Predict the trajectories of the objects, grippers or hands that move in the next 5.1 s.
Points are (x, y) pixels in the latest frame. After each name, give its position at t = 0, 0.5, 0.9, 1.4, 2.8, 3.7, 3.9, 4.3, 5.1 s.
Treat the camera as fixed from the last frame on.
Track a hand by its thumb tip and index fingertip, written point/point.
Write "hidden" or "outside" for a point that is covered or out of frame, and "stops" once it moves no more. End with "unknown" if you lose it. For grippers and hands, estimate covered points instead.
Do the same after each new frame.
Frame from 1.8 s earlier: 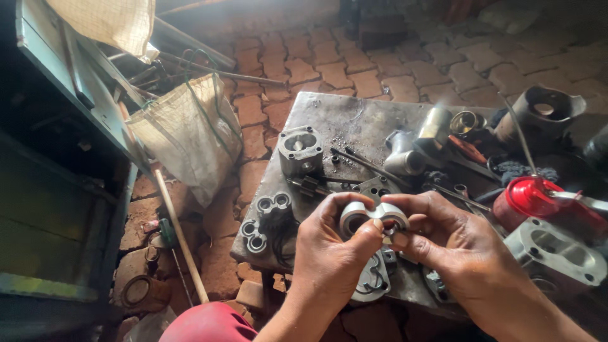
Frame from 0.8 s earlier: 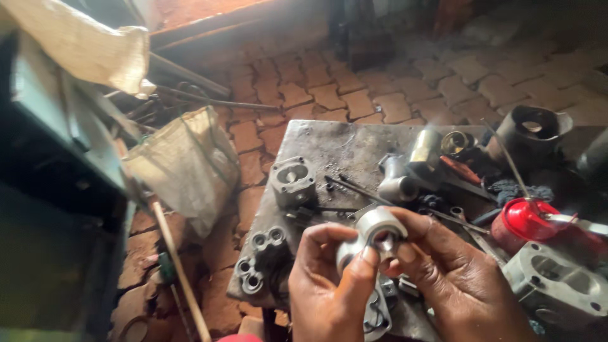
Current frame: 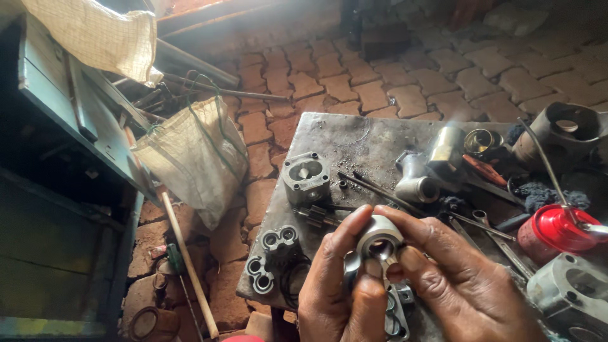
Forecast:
figure-eight metal bearing block: (374, 250) (375, 244) (373, 246) (372, 246) (394, 239) (387, 242) (389, 242) (397, 247) (391, 244)
left hand: (372, 272)/(361, 217) (374, 270)/(361, 219) (378, 266)/(357, 216) (375, 265)/(355, 216) (395, 265)/(378, 212) (394, 264)/(374, 207) (395, 263)/(376, 210) (389, 262)/(376, 205) (389, 256)/(370, 209)
right hand: (412, 264)/(387, 217) (412, 259)/(391, 218) (413, 255)/(383, 220) (417, 251)/(384, 221) (420, 269)/(408, 213) (417, 271)/(398, 211) (419, 274)/(397, 212) (424, 264)/(411, 211) (426, 272)/(414, 223)

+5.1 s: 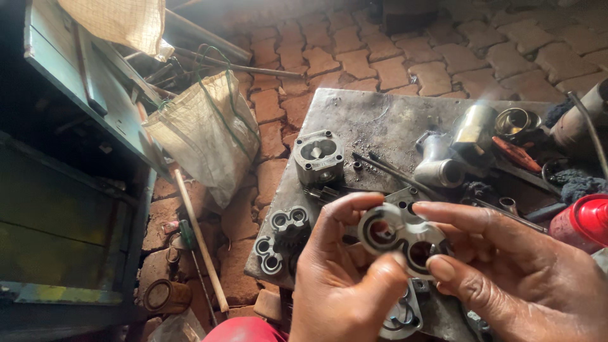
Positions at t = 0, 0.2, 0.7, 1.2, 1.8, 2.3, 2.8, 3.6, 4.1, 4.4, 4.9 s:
figure-eight metal bearing block: (404, 240) (401, 240) (403, 250) (402, 243) (390, 232) (389, 234) (420, 244) (405, 242) (407, 247) (415, 246) (415, 246)
left hand: (402, 255)/(381, 202) (400, 261)/(377, 212) (408, 263)/(402, 216) (412, 265)/(400, 212) (401, 248)/(372, 215) (405, 253)/(378, 213) (415, 250)/(408, 211) (410, 247)/(405, 208) (416, 250)/(398, 212) (423, 249)/(404, 209) (416, 248)/(404, 210)
right hand: (442, 272)/(429, 216) (449, 264)/(436, 218) (452, 261)/(433, 222) (450, 251)/(437, 217) (431, 266)/(420, 204) (442, 255)/(424, 200) (458, 251)/(443, 221) (429, 285)/(420, 211) (403, 288)/(409, 195) (401, 284)/(399, 211) (394, 290)/(408, 203)

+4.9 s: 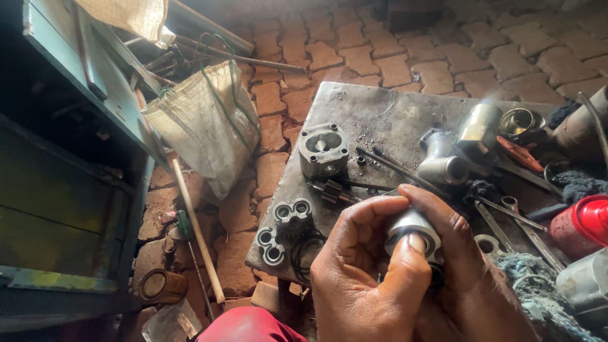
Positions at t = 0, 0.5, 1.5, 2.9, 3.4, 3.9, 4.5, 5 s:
figure-eight metal bearing block: (415, 241) (423, 248) (433, 244) (398, 216) (312, 249) (307, 258) stops
left hand: (417, 243)/(405, 206) (409, 236)/(406, 202) (402, 243)/(412, 200) (358, 207)/(335, 171) (148, 196)/(157, 171) (191, 209)/(191, 169) (249, 249)/(254, 206) (268, 253)/(300, 241)
right hand: (392, 285)/(409, 200) (401, 267)/(416, 195) (410, 266)/(414, 192) (391, 240)/(401, 197) (310, 262)/(312, 238) (338, 265)/(338, 236) (607, 219)/outside (518, 320)/(515, 253)

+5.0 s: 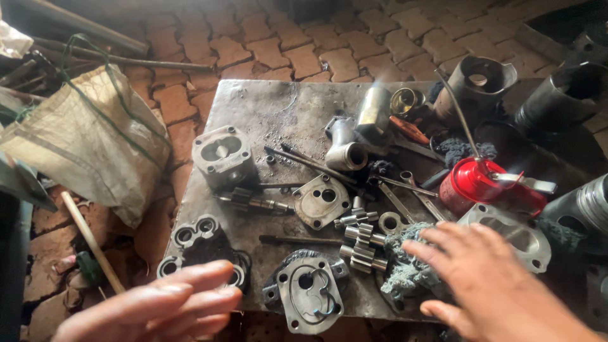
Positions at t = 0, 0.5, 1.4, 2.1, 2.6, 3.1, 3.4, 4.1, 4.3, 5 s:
figure-eight metal bearing block: (392, 224) (392, 224) (376, 239) hidden hidden hidden (233, 261) hidden hidden hidden
grey-green cotton rag: (414, 261) (425, 188) (395, 229) hidden hidden (239, 246) (280, 221) (278, 233) (225, 277) (152, 308)
left hand: (126, 314)/(169, 288) (188, 302)/(215, 266) (253, 285)/(269, 242) unknown
right hand: (419, 302)/(410, 239) (434, 209)/(432, 190) (401, 240)/(388, 211) (277, 177)/(274, 148) (281, 209)/(268, 175) (253, 278)/(240, 213) (270, 220)/(271, 210) (272, 205)/(284, 173) (237, 309)/(183, 268) (167, 339)/(160, 251)

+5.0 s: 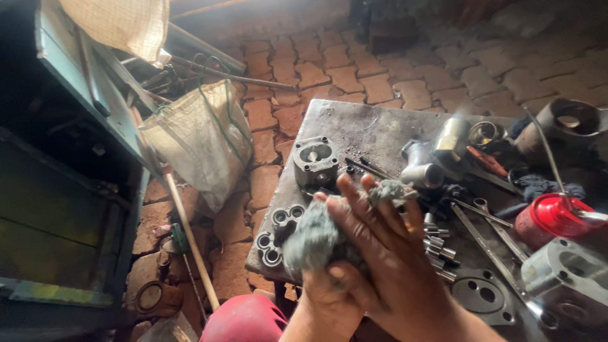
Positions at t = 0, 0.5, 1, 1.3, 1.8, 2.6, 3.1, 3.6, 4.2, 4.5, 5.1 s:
figure-eight metal bearing block: hidden (362, 233) (361, 233) (377, 224) (390, 231) (353, 244) (357, 234) (274, 215) (236, 216) (270, 224) (319, 231)
grey-green cotton rag: (326, 237) (415, 186) (391, 198) (410, 189) (471, 200) (397, 312) (424, 228) (425, 252) (495, 249) stops
black curved rubber seal: hidden (403, 287) (403, 287) (403, 287) (403, 287) (403, 287) (403, 287) (403, 287) (403, 287) (403, 287) (391, 273)
left hand: (323, 255)/(341, 196) (330, 198)/(360, 194) (330, 192)/(360, 186) (370, 207)/(374, 191) (363, 212)/(378, 183) (320, 198)/(359, 203) (323, 196)/(368, 187) (243, 189)/(272, 182) (214, 190)/(235, 181) (246, 200)/(261, 194) (305, 214)/(313, 201)
right hand: (338, 257)/(338, 202) (392, 192)/(387, 184) (377, 217)/(379, 227) (407, 198)/(393, 202) (499, 170)/(470, 169) (360, 285)/(355, 256) (436, 195)/(433, 160) (427, 262)/(397, 228) (492, 228)/(503, 207) (412, 276)/(430, 269) (410, 276)/(421, 282)

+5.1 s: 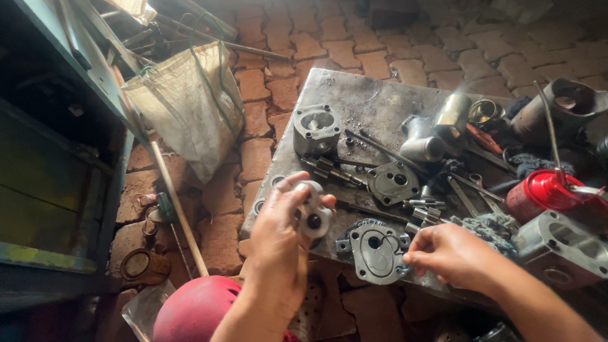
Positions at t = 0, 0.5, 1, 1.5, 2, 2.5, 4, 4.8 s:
figure-eight metal bearing block: (312, 209) (359, 231) (375, 233) (356, 237) (363, 242) (366, 231) (382, 227) (378, 225)
black curved rubber seal: (391, 253) (411, 239) (412, 234) (411, 222) (404, 228) (437, 209) (404, 211) (416, 201)
left hand: (298, 191)/(306, 177) (343, 213)/(351, 198) (355, 219)/(365, 199) (342, 201)/(356, 205) (331, 193)/(369, 177) (357, 211)/(370, 198) (362, 213)/(366, 206) (369, 218)/(365, 202)
right hand: (399, 258)/(409, 264) (412, 240)/(411, 249) (392, 239)/(397, 252) (438, 223)/(436, 231) (415, 240)/(412, 245) (438, 219)/(433, 227) (401, 230)/(402, 227) (398, 230)/(391, 215)

